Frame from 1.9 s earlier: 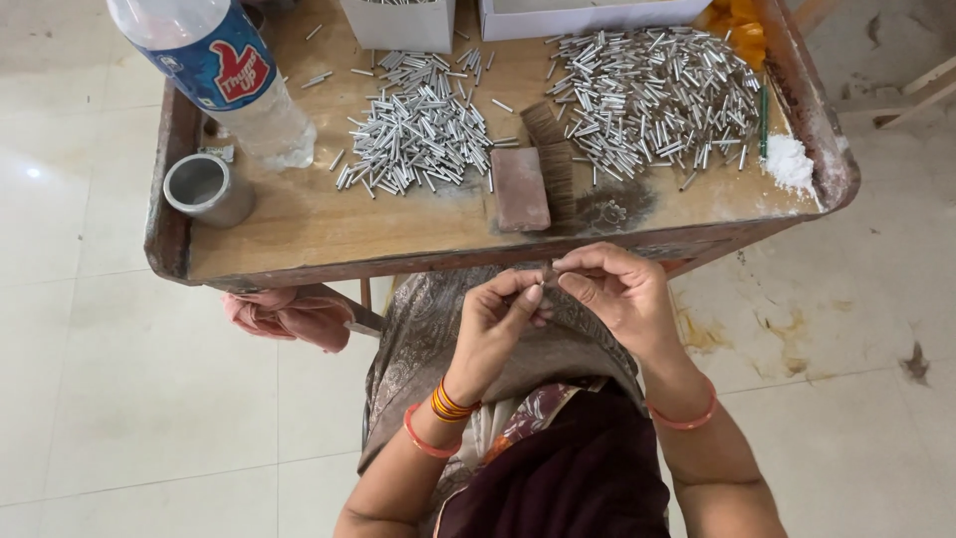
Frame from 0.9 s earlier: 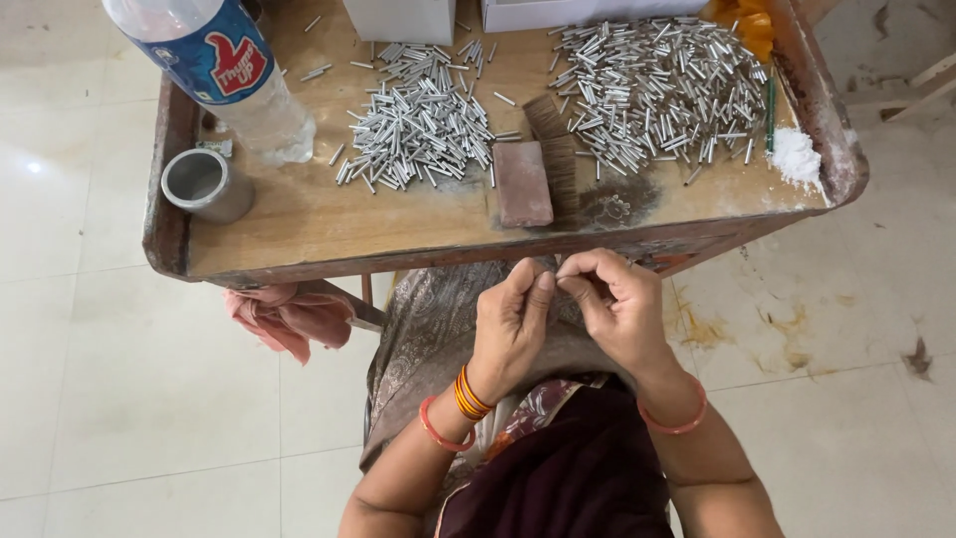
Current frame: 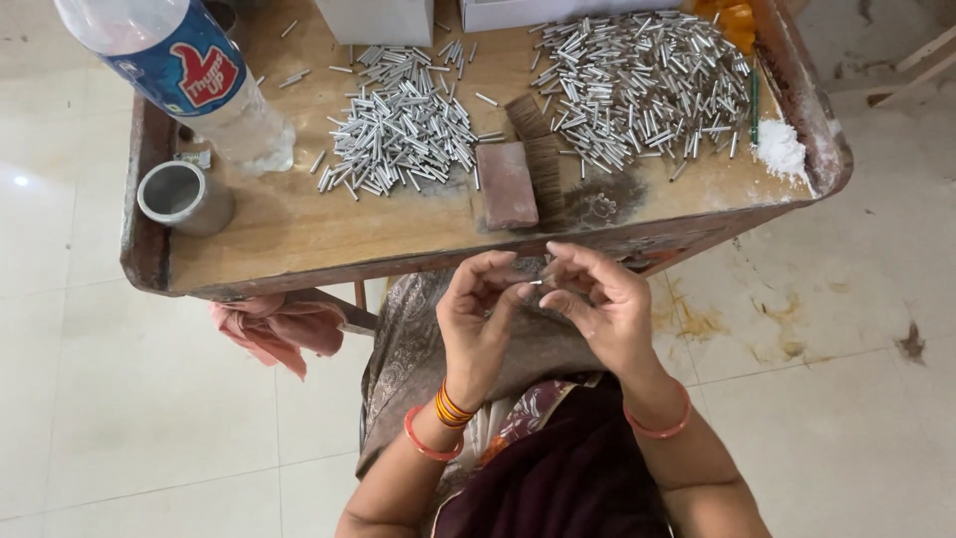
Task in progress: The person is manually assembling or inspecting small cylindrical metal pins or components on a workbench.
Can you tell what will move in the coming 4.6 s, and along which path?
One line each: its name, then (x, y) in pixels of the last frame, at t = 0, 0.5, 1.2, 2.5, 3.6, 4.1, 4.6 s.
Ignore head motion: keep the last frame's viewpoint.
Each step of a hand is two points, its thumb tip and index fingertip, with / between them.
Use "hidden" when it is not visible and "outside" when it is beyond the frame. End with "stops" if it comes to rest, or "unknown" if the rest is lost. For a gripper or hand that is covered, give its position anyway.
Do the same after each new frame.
left hand: (526, 288)/(511, 257) (526, 291)/(490, 270) (501, 277)/(479, 267) (531, 202)/(531, 178) (555, 219)/(547, 162) (563, 268)/(546, 220) (536, 268)/(514, 233)
right hand: (549, 294)/(555, 259) (539, 298)/(539, 288) (521, 310)/(530, 252) (570, 198)/(569, 180) (612, 224)/(611, 199) (585, 257)/(591, 246) (550, 286)/(558, 265)

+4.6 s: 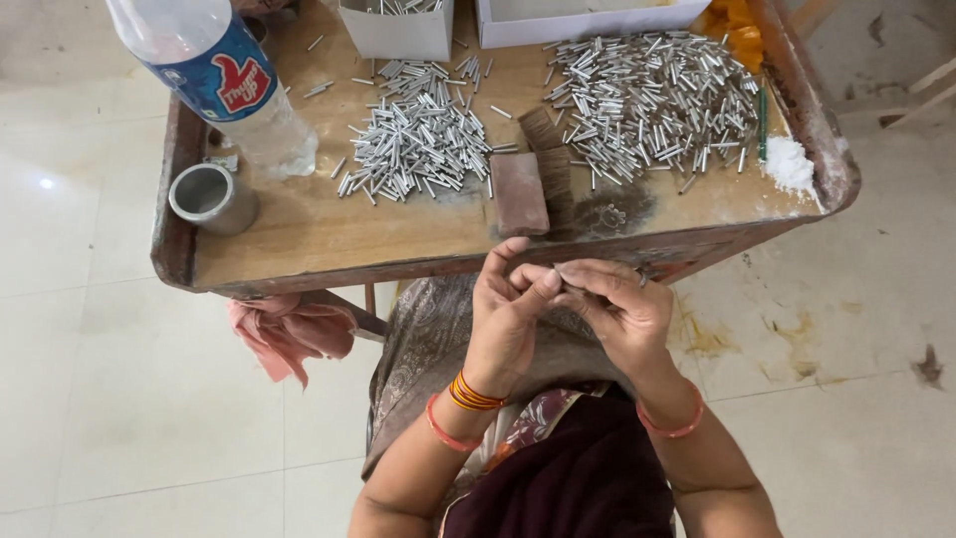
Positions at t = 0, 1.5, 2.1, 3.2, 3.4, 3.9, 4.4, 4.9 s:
small silver metal tube: hidden (565, 275) (546, 282) (555, 289) (559, 280) (557, 281) (550, 285) (543, 288)
left hand: (549, 276)/(528, 241) (559, 281)/(511, 238) (535, 283)/(493, 253) (546, 296)/(559, 286) (557, 290)/(560, 288) (547, 278)/(546, 294) (525, 282)/(535, 280) (529, 291)/(527, 274)
right hand: (562, 293)/(571, 273) (578, 273)/(578, 268) (558, 286)/(558, 272) (575, 281)/(574, 278) (565, 283)/(568, 277) (569, 285)/(567, 276) (594, 247)/(598, 251) (569, 292)/(574, 269)

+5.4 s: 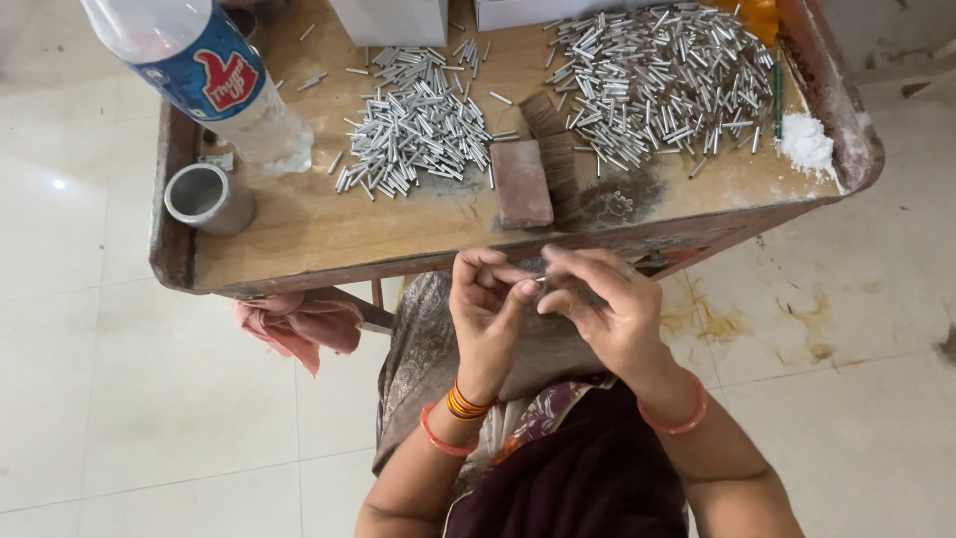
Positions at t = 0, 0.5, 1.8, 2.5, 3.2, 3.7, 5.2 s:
left hand: (533, 282)/(504, 257) (512, 253)/(508, 245) (566, 220)/(540, 156) (566, 210)/(567, 182) (567, 220)/(557, 175) (597, 274)/(572, 214) (557, 270)/(547, 244)
right hand: (540, 297)/(551, 257) (587, 229)/(594, 218) (640, 180)/(628, 121) (583, 216)/(583, 196) (619, 230)/(624, 200) (604, 266)/(610, 253) (590, 263)/(588, 258)

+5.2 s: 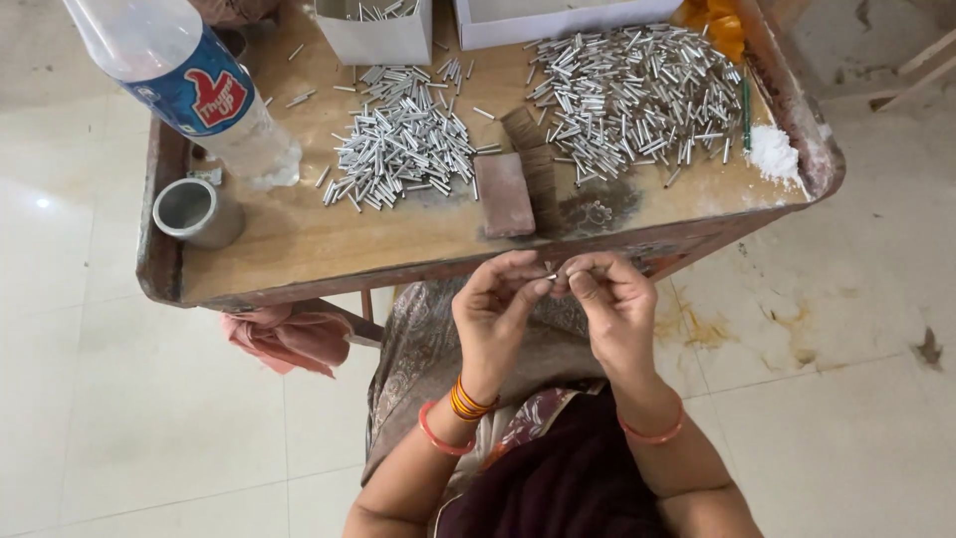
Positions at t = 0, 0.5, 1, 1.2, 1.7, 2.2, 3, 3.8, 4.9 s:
small silver metal tube: (551, 276) (550, 287) (531, 287) (529, 291) (526, 289) hidden hidden hidden hidden
left hand: (543, 284)/(532, 259) (538, 290)/(488, 258) (520, 288)/(472, 262) (519, 293)/(467, 261) (523, 291)/(474, 262) (556, 236)/(540, 168) (556, 226)/(553, 207) (552, 249)/(537, 219) (466, 235)/(465, 226)
right hand: (574, 276)/(572, 271) (562, 284)/(567, 277) (539, 294)/(538, 278) (537, 300)/(533, 279) (539, 293)/(534, 281) (621, 201)/(610, 155) (567, 230)/(569, 214) (607, 243)/(612, 226) (596, 228)/(593, 229)

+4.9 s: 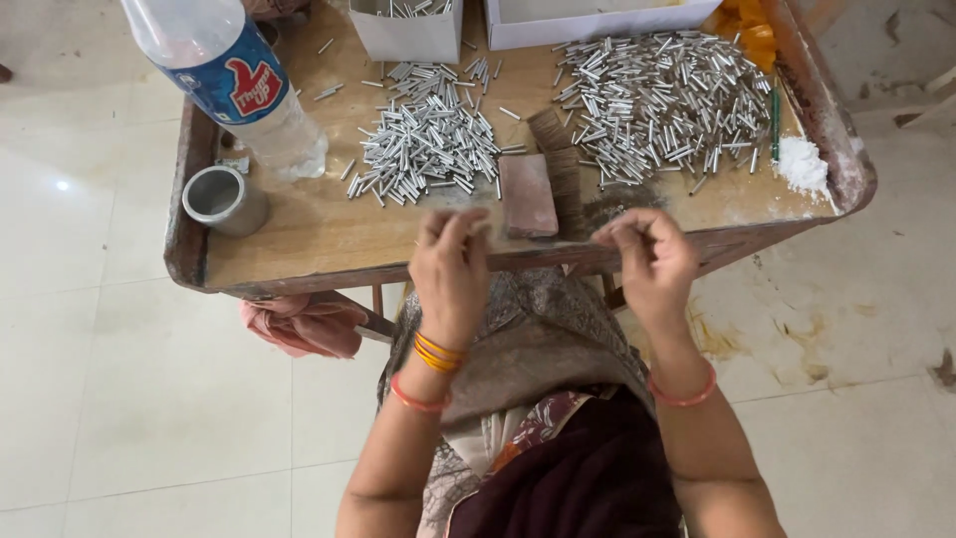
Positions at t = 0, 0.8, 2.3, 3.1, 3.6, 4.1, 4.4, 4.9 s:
small silver metal tube: hidden (562, 280) (545, 292) hidden hidden hidden hidden hidden
left hand: (481, 227)/(481, 217) (552, 288)/(525, 256) (530, 294)/(481, 262) (565, 230)/(556, 169) (567, 219)/(567, 195) (570, 215)/(564, 204) (573, 233)/(565, 181) (578, 289)/(554, 231)
right hand: (613, 224)/(610, 226) (584, 277)/(581, 274) (554, 302)/(551, 283) (623, 204)/(619, 156) (582, 213)/(580, 200) (590, 215)/(596, 203) (624, 235)/(625, 218) (598, 273)/(604, 265)

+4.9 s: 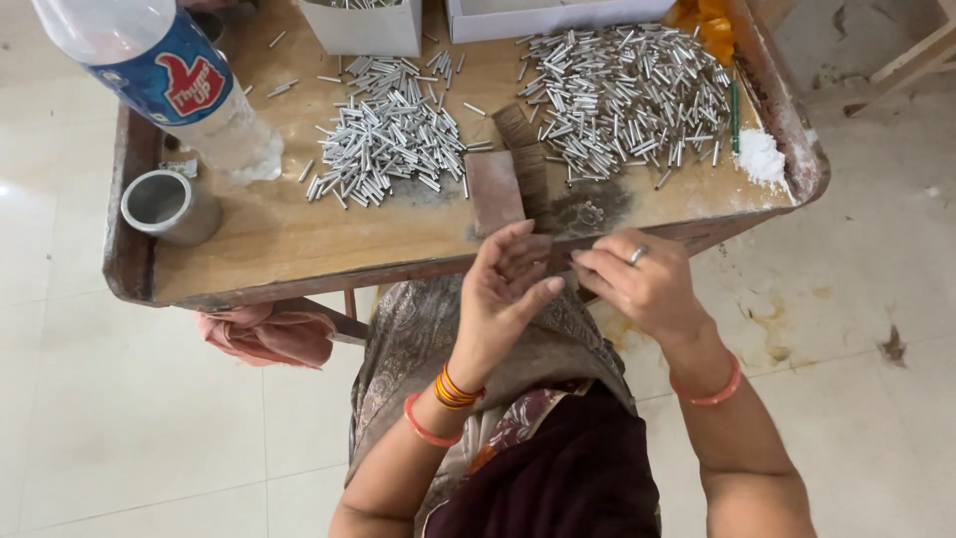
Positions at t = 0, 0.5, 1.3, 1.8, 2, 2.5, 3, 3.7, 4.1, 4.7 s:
small silver metal tube: hidden hidden hidden (546, 272) (544, 274) (533, 280) (528, 285) (525, 290) (525, 277) (536, 275)
left hand: (556, 283)/(530, 225) (527, 272)/(512, 237) (450, 184)/(444, 176) (536, 279)/(498, 235) (536, 281)/(483, 235) (518, 278)/(472, 255) (520, 289)/(464, 256) (513, 290)/(462, 261) (520, 287)/(531, 274) (532, 279)/(531, 288)
right hand: (576, 267)/(581, 258) (542, 292)/(548, 270) (581, 212)/(582, 208) (565, 268)/(562, 264) (557, 271)/(557, 268) (542, 292)/(546, 259) (537, 294)/(535, 279) (536, 304)/(534, 262) (556, 277)/(552, 253) (539, 284)/(545, 277)

